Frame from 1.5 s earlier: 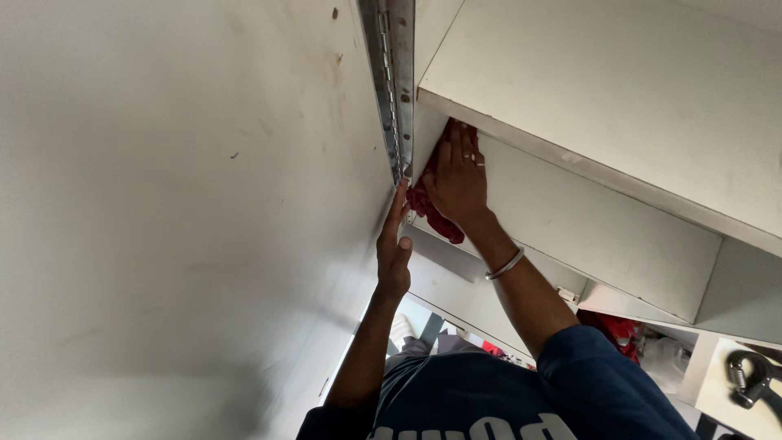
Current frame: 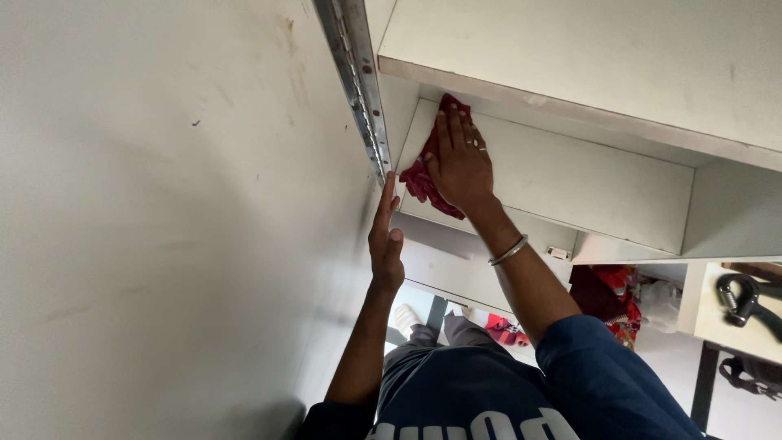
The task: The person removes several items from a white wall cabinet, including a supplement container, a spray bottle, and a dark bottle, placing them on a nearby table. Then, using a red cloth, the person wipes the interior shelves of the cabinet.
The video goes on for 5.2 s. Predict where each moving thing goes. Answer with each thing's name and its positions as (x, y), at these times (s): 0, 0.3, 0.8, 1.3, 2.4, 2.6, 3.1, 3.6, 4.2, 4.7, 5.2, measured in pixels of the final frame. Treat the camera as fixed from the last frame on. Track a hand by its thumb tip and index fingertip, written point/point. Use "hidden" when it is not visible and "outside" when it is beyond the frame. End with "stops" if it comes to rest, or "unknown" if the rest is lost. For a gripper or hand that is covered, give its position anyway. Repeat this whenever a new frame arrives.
red cloth: (436, 165) (454, 170) (490, 183) (524, 197) (597, 232) (608, 237) (630, 244) (632, 244) (625, 247) (624, 241) (632, 243)
left hand: (394, 230)/(388, 177) (410, 238)/(405, 180) (456, 249)/(445, 187) (499, 255)/(490, 194) (585, 270)/(571, 214) (605, 273)/(589, 217) (635, 277)/(618, 220) (637, 274)/(622, 218) (638, 271)/(623, 217) (640, 272)/(625, 217) (627, 274)/(619, 223)
right hand: (429, 155)/(445, 112) (447, 161)/(464, 119) (484, 175)/(506, 133) (522, 186)/(546, 149) (600, 217)/(629, 182) (614, 220)/(644, 187) (640, 225)/(678, 197) (642, 225)/(668, 198) (642, 225)/(671, 210) (646, 220)/(679, 206) (651, 235)/(687, 214)

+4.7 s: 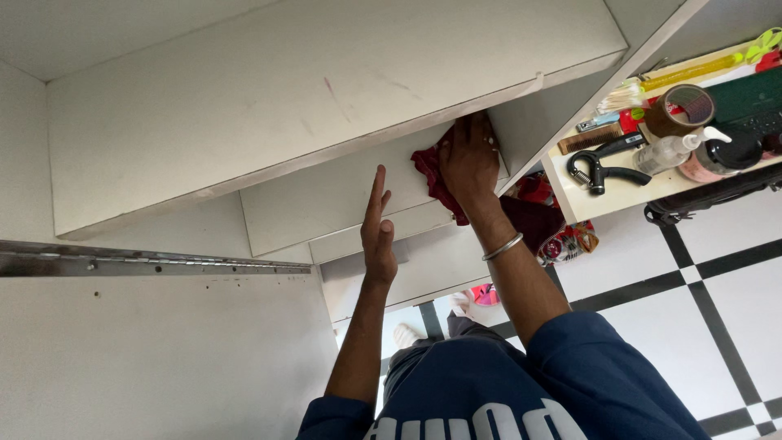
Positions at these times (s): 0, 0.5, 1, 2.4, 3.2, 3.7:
red cloth: (440, 171) (444, 170) (454, 187) (478, 252) (442, 263) (420, 248)
left hand: (384, 223)/(378, 170) (375, 230)/(376, 177) (373, 245)/(379, 189) (375, 316)/(374, 253) (354, 335)/(350, 277) (335, 307)/(332, 256)
right hand: (445, 143)/(463, 115) (455, 154)/(468, 120) (465, 180)/(476, 150) (487, 249)/(493, 228) (452, 264)/(450, 239) (426, 245)/(426, 219)

